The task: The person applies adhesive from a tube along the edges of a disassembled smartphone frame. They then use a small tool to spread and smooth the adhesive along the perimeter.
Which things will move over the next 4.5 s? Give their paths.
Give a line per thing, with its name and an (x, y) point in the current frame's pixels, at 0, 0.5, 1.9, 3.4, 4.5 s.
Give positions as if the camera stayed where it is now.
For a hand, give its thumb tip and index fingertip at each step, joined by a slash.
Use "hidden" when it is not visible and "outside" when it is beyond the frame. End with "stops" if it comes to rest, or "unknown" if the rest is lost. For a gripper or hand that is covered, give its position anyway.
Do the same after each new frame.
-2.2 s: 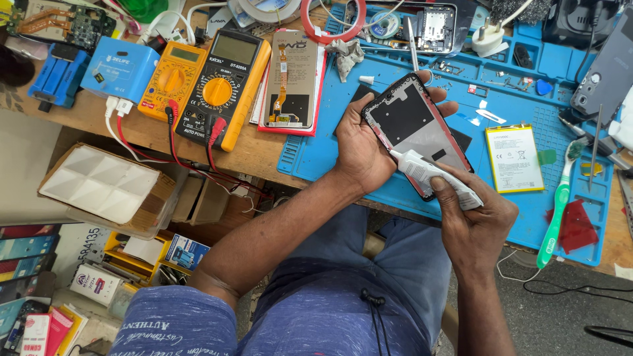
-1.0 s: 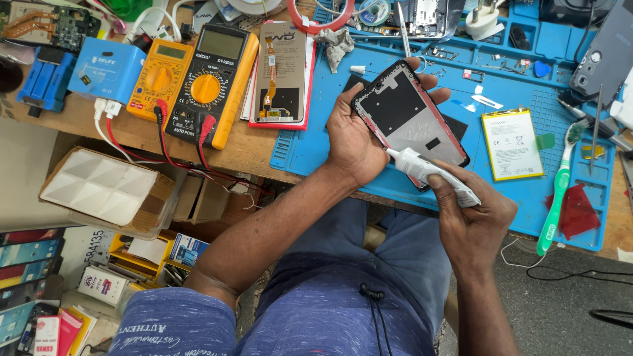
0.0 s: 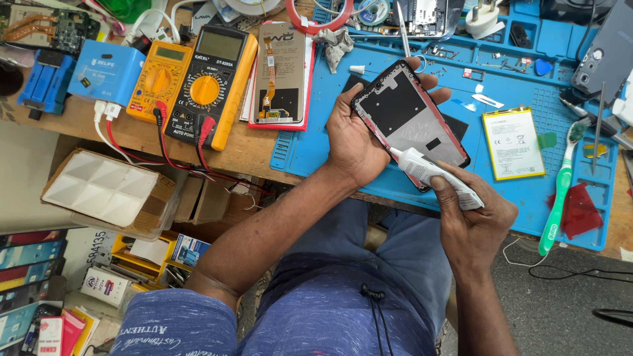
white adhesive tube: (437, 177) (435, 177) (442, 175) (446, 185) (445, 188)
right hand: (434, 177)/(442, 162) (433, 179)/(439, 164) (437, 174)/(441, 161) (442, 184)/(445, 174) (441, 187)/(445, 177)

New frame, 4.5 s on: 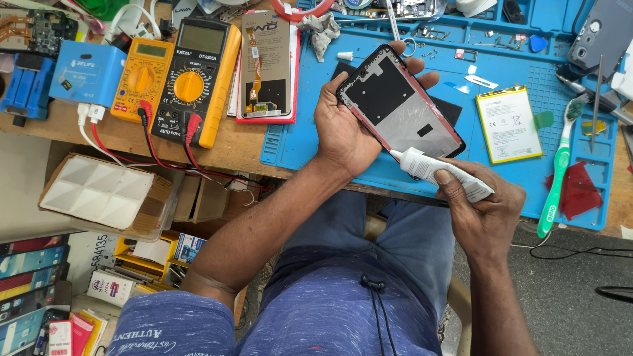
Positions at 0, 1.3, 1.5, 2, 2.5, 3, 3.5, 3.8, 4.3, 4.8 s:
white adhesive tube: (442, 173) (447, 179) (447, 179) (450, 182) (455, 187) (458, 188) (459, 189) (458, 190) (458, 193) (461, 196)
right hand: (438, 172)/(442, 162) (442, 177)/(445, 166) (442, 177)/(445, 166) (446, 180)/(449, 169) (451, 185)/(454, 174) (453, 186)/(457, 175) (453, 187)/(457, 177) (453, 188)/(457, 176) (454, 190)/(460, 180) (456, 194)/(461, 183)

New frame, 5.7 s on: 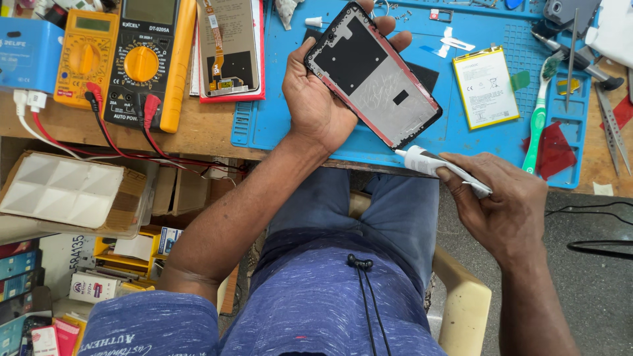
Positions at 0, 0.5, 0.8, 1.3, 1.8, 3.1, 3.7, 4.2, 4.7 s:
red-edged smartphone frame: (373, 75) (369, 70) (360, 69) (368, 76) (376, 79) (375, 80) (374, 81) (374, 84) (377, 96)
white adhesive tube: (443, 170) (483, 144) (427, 97) (496, 137) (448, 176) (446, 175) (460, 186) (574, 156) (522, 127)
left hand: (310, 40)/(364, 12) (304, 23)/outside (303, 27)/outside (312, 29)/(359, 6) (318, 32)/(367, 14) (318, 32)/(372, 20) (319, 33)/(370, 14) (319, 36)/(369, 10) (319, 37)/(376, 20)
right hand: (438, 168)/(443, 151) (479, 140)/(485, 127) (423, 96)/(430, 76) (494, 129)/(492, 122) (443, 170)/(447, 158) (441, 173)/(447, 160) (453, 184)/(456, 170) (607, 169)/(585, 162) (528, 124)/(521, 122)

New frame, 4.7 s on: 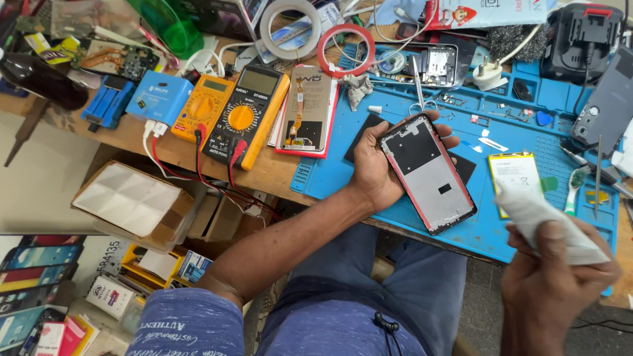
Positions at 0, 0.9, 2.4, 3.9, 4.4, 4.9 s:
red-edged smartphone frame: (426, 173) (425, 145) (462, 175) stops
white adhesive tube: (549, 225) (529, 211) (588, 223) (426, 316) (439, 328) (584, 340)
crumpled grey rag: (358, 89) (358, 89) (374, 84) (390, 267) (402, 284) (372, 128)
left hand: (386, 121)/(434, 119) (374, 109)/(432, 108) (379, 79)/(382, 63) (387, 264)/(364, 267) (387, 296)/(376, 283) (350, 133)/(354, 125)
right hand: (554, 224)/(548, 221) (529, 215)/(523, 215) (594, 227)/(589, 220) (412, 324)/(432, 294) (438, 334)/(440, 310) (576, 320)/(584, 309)

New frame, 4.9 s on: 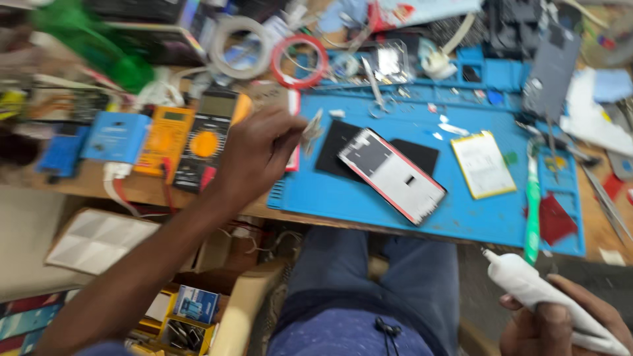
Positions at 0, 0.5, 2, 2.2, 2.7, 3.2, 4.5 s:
white adhesive tube: (549, 302) (518, 257) (481, 200) (482, 201) (491, 205) (470, 187) (259, 46)
crumpled grey rag: (312, 131) hidden (314, 79) stops
small white tube cap: (336, 113) (336, 113) (403, 169) (403, 169) (400, 176) (400, 176) hidden
small metal scalpel blade: (454, 129) (454, 129) (454, 129) (454, 129) (454, 129) (454, 129) (456, 105)
left hand: (298, 136)/(301, 127) (328, 71)/(335, 59) (402, 168)/(411, 167) (402, 169)/(412, 166) (401, 176)/(408, 172) (398, 179)/(397, 172) (325, 120)/(334, 76)
right hand: (539, 284)/(546, 272) (512, 247)/(507, 233) (481, 201)/(482, 182) (481, 201)/(482, 183) (485, 204)/(490, 188) (471, 190)/(472, 172) (481, 105)/(486, 117)

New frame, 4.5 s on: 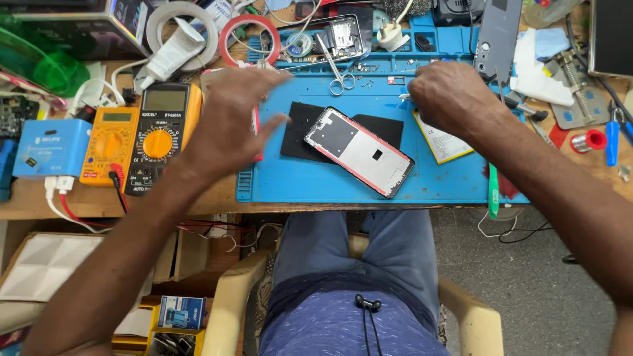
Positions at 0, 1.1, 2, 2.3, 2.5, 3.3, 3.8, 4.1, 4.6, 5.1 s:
small metal scalpel blade: (405, 96) (440, 144) (397, 106) (394, 105) stops
black foam pad: (341, 135) (340, 153) (341, 140) stops
left hand: (282, 124)/(283, 80) (320, 202)/(313, 127) (334, 205)/(318, 128) stops
right hand: (428, 93)/(434, 103) (458, 166)/(463, 161) (427, 146)/(428, 138) (427, 147)/(427, 139) stops

